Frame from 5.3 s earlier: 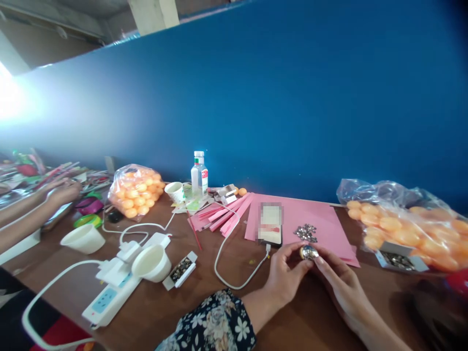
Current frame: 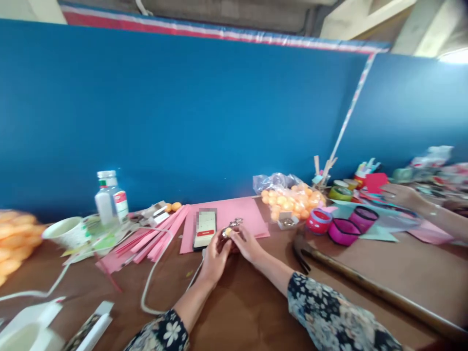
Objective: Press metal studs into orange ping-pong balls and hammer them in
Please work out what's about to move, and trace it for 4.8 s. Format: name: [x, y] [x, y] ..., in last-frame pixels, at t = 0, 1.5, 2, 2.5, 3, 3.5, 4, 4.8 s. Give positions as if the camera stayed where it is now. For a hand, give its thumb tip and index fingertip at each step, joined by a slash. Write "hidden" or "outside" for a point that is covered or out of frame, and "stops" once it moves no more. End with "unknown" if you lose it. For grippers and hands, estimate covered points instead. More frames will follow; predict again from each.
right hand: [228, 232]/[227, 233] [231, 231]/[231, 221] stops

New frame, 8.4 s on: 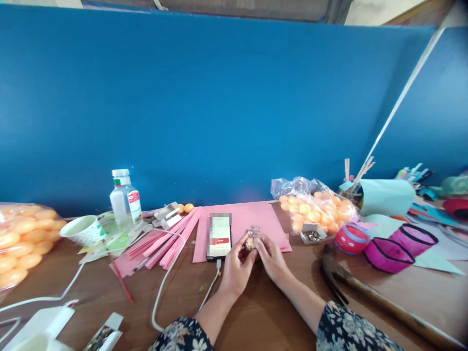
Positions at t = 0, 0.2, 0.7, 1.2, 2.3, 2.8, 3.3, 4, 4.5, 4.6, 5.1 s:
orange ping-pong ball with metal studs: [250, 243] [250, 243] [250, 243] [250, 243] [251, 243] [251, 243] [251, 246] [265, 266] [265, 265] [265, 265] [264, 260]
left hand: [256, 249]/[250, 233] [255, 250]/[250, 233] [255, 250]/[249, 233] [255, 250]/[250, 234] [251, 246]/[250, 232] [253, 247]/[249, 233] [251, 246]/[250, 234] [264, 260]/[268, 258] [264, 259]/[268, 257] [265, 259]/[269, 257] [262, 257]/[265, 248]
right hand: [256, 239]/[251, 240] [256, 239]/[251, 240] [256, 239]/[251, 240] [256, 239]/[251, 241] [257, 239]/[250, 235] [259, 238]/[253, 236] [257, 240]/[254, 239] [271, 234]/[266, 233] [265, 237]/[261, 238] stops

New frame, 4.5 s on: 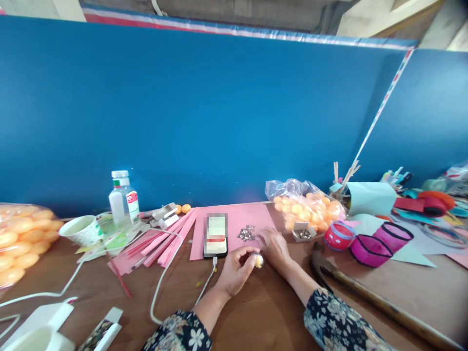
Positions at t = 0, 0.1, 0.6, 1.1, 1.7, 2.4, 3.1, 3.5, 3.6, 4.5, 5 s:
orange ping-pong ball with metal studs: [258, 260] [258, 260] [257, 256] [246, 240] stops
left hand: [258, 254]/[262, 253] [258, 255]/[262, 253] [255, 252]/[258, 245] [247, 244]/[245, 231] stops
right hand: [259, 236]/[256, 237] [259, 236]/[256, 238] [261, 236]/[258, 237] [261, 232]/[259, 232] [256, 235]/[254, 235] [251, 240]/[251, 245] stops

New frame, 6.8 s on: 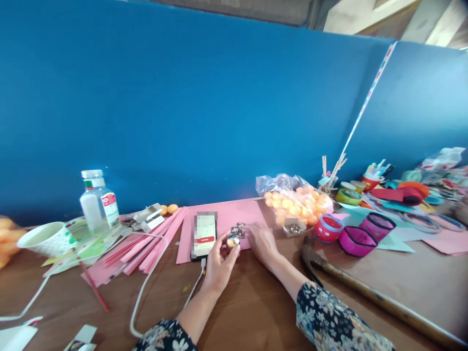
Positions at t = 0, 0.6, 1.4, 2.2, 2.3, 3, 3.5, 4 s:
right hand: [249, 233]/[243, 231] [252, 231]/[250, 232] [244, 234]/[244, 234] [241, 240]/[241, 243] [241, 240]/[241, 243] [240, 242]/[241, 246] stops

